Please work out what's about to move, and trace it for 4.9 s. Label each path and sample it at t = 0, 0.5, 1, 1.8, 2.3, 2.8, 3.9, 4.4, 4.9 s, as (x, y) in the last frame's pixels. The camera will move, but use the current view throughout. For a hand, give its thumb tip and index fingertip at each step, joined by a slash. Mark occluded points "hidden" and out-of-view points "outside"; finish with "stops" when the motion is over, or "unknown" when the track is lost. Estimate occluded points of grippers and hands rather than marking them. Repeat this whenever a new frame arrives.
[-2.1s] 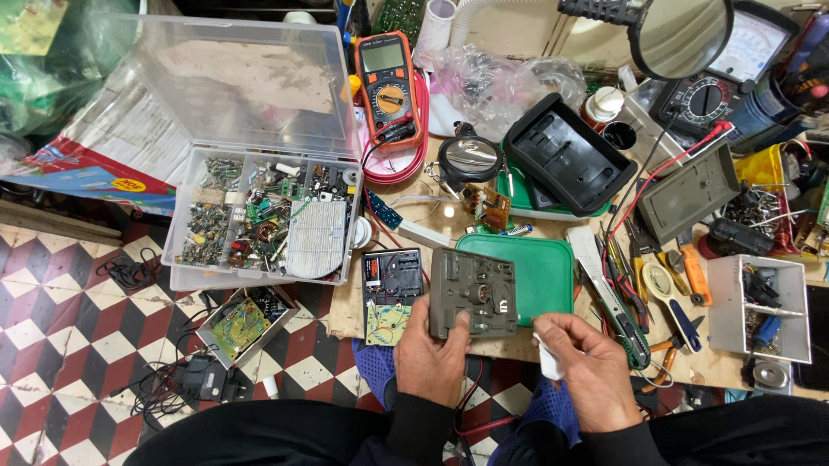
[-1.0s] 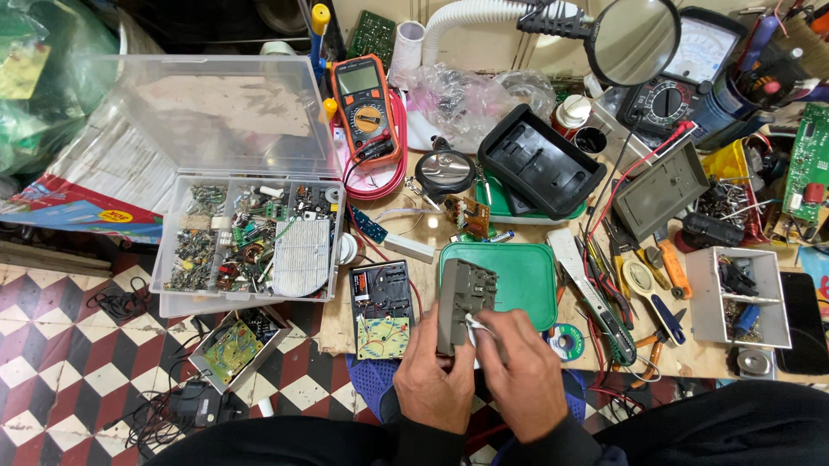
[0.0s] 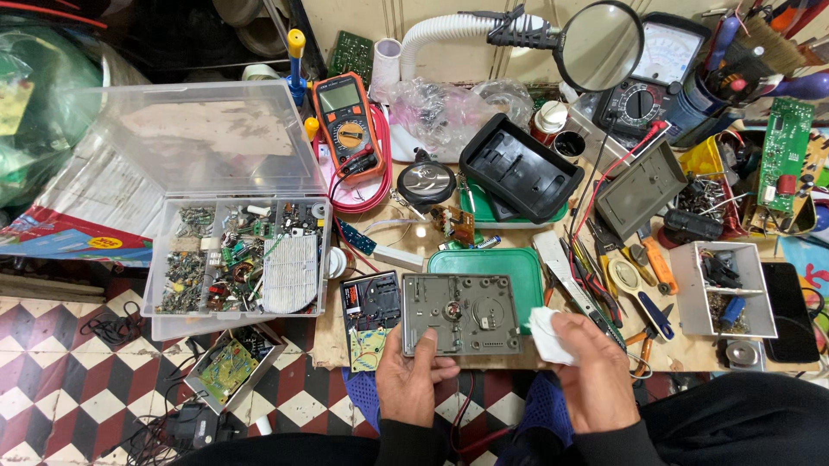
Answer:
olive-gray plastic charger panel with metal contacts: (460, 315) (477, 324) (476, 317) (483, 325) (448, 325) (463, 310) (459, 324) (470, 335) (469, 332)
crumpled white tissue: (548, 337) (545, 384) (535, 390) (512, 403) (493, 409) (558, 391) hidden (549, 288) (523, 289)
left hand: (431, 333)/(417, 315) (428, 337)/(418, 306) (417, 347)/(398, 311) (438, 384)/(416, 371) (485, 358)/(429, 332) (469, 322)/(425, 304) (469, 338)/(451, 305) (462, 329)/(429, 298) (458, 320)/(430, 295)
right hand: (557, 323)/(550, 318) (539, 328)/(533, 365) (526, 339)/(523, 328) (491, 365)/(502, 369) (477, 374)/(490, 363) (549, 344)/(532, 377) (465, 315)/(463, 318) (559, 284)/(546, 274) (521, 289)/(515, 280)

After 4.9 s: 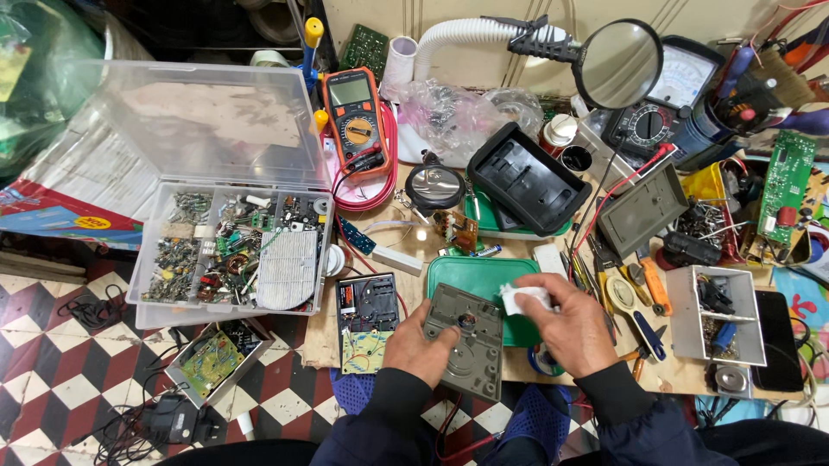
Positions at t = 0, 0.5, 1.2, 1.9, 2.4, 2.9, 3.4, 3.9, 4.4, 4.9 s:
olive-gray plastic charger panel with metal contacts: (464, 340) (463, 333) (462, 329) (453, 332) (455, 345) (466, 357) (456, 353) (458, 345) (463, 351) (486, 385)
crumpled white tissue: (522, 300) (500, 307) (489, 301) (506, 320) (509, 333) (519, 337) (527, 336) (536, 370) (528, 390) (527, 385)
left hand: (455, 328)/(426, 300) (451, 321)/(427, 293) (452, 315)/(430, 287) (447, 321)/(430, 286) (452, 362)/(436, 327) (467, 372)/(439, 321) (452, 356)/(453, 330) (460, 362)/(456, 336) (470, 370)/(464, 330) (504, 429)/(456, 345)
right hand: (520, 300)/(514, 291) (494, 304)/(495, 306) (486, 299)/(489, 293) (506, 310)/(498, 305) (506, 320)/(504, 312) (511, 325)/(513, 315) (525, 318)/(525, 311) (526, 341)/(515, 331) (514, 347)/(506, 345) (511, 344)/(503, 357)

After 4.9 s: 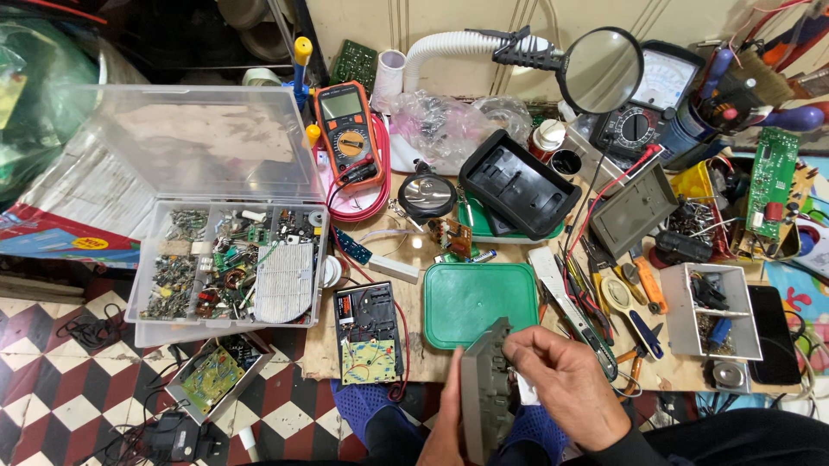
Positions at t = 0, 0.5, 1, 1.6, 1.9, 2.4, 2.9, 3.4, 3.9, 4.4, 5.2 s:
olive-gray plastic charger panel with metal contacts: (484, 388) (487, 407) (486, 411) (459, 393) (451, 385) (449, 381) (454, 386) (446, 392) (439, 405) (469, 397) (438, 387)
crumpled white tissue: (526, 387) (524, 392) (522, 395) (512, 309) (481, 297) stops
green and silver utility knife: (578, 320) (578, 320) (578, 320) (578, 320) (582, 317) (568, 326) (551, 422) (700, 391) (553, 426) (532, 450) (527, 411)
left hand: (503, 431)/(455, 350) (489, 426)/(468, 350) (490, 425)/(466, 351) (447, 398)/(431, 348) (443, 400)/(414, 346) (445, 399)/(421, 344) (423, 396)/(440, 359) (421, 406)/(432, 361) (405, 437)/(448, 367) (410, 421)/(418, 373) (429, 409)/(408, 350)
right hand: (509, 347)/(502, 360) (501, 352)/(479, 367) (495, 354)/(491, 374) (511, 287)/(508, 299) (607, 297)/(599, 298) (589, 299)/(602, 298) (569, 439)/(558, 403) (678, 373)/(686, 372) (518, 408)/(518, 364) (513, 459)/(514, 409) (493, 386)/(491, 354)

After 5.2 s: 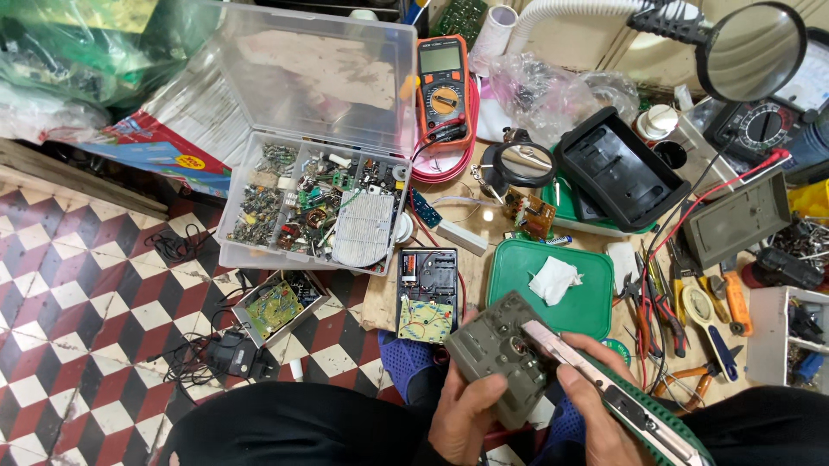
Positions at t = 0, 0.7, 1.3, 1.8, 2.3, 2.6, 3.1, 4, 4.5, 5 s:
olive-gray plastic charger panel with metal contacts: (505, 359) (506, 363) (529, 371) (487, 345) (509, 362) (515, 363) (510, 360) (504, 362) stops
green and silver utility knife: (622, 399) (620, 404) (625, 351) (656, 389) (665, 382) (660, 378) (643, 384) (649, 388) stops
left hand: (498, 377)/(473, 317) (509, 385)/(478, 319) (470, 332)/(504, 328) (501, 354)/(483, 315) (505, 357)/(497, 334) (481, 336)/(499, 325) stops
right hand: (567, 368)/(565, 338) (550, 367)/(542, 342) (568, 319)/(560, 290) (594, 336)/(598, 316) (582, 350)/(568, 340) (578, 347)/(555, 340) (548, 351)/(545, 347) (561, 353)/(555, 356) stops

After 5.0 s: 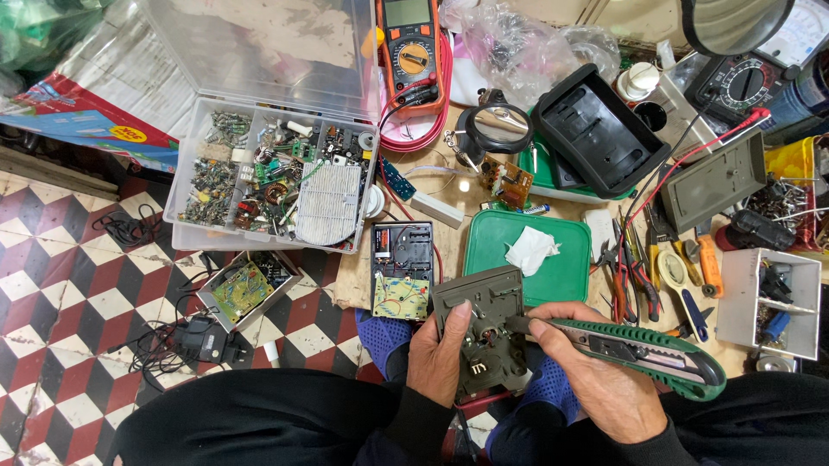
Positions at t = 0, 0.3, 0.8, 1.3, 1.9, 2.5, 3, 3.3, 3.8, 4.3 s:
olive-gray plastic charger panel with metal contacts: (482, 333) (482, 333) (482, 332) (482, 333) (492, 333) (521, 321) (525, 323) stops
green and silver utility knife: (624, 352) (619, 348) (628, 344) (626, 356) (668, 398) (710, 419) (699, 420) stops
left hand: (463, 306)/(475, 292) (463, 307)/(475, 292) (463, 306)/(475, 289) (458, 305)/(475, 293) (473, 320)/(479, 296) (495, 309)/(494, 296) (502, 307)/(502, 294) (505, 310)/(504, 300) (508, 313)/(505, 303) (505, 312)/(505, 296)
right hand: (538, 323)/(531, 322) (535, 320)/(532, 324) (551, 320)/(564, 328) (554, 330)/(565, 330) (571, 350)/(560, 337) (597, 378)/(588, 358) (594, 382)/(588, 365) (596, 379)/(585, 361) (595, 387)/(586, 368) (597, 389)/(585, 375)

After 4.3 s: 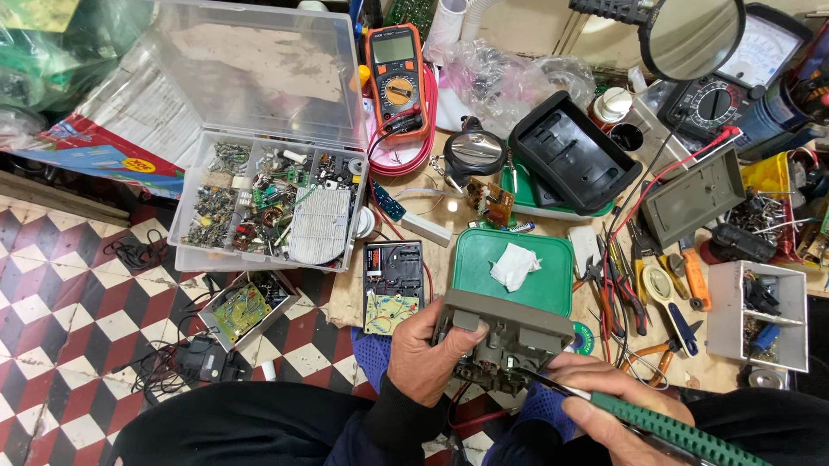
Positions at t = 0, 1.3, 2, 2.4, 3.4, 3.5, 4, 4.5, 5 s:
green and silver utility knife: (658, 423) (605, 421) (629, 417) (612, 412) (608, 404) (603, 408) (595, 409) (611, 405) (622, 407)
left hand: (482, 325)/(483, 310) (482, 333)/(478, 318) (482, 331)/(481, 316) (478, 329)/(475, 302) (481, 332)/(480, 310) (480, 330)/(480, 306) (472, 307)/(481, 305) (472, 310)/(479, 305) (480, 326)/(478, 317)
right hand: (567, 399)/(556, 385) (561, 401)/(549, 378) (558, 388)/(557, 370) (565, 404)/(550, 385) (563, 391)/(556, 370) (554, 394)/(548, 374) (547, 390)/(540, 372) (552, 380)/(547, 370) (566, 380)/(561, 369)

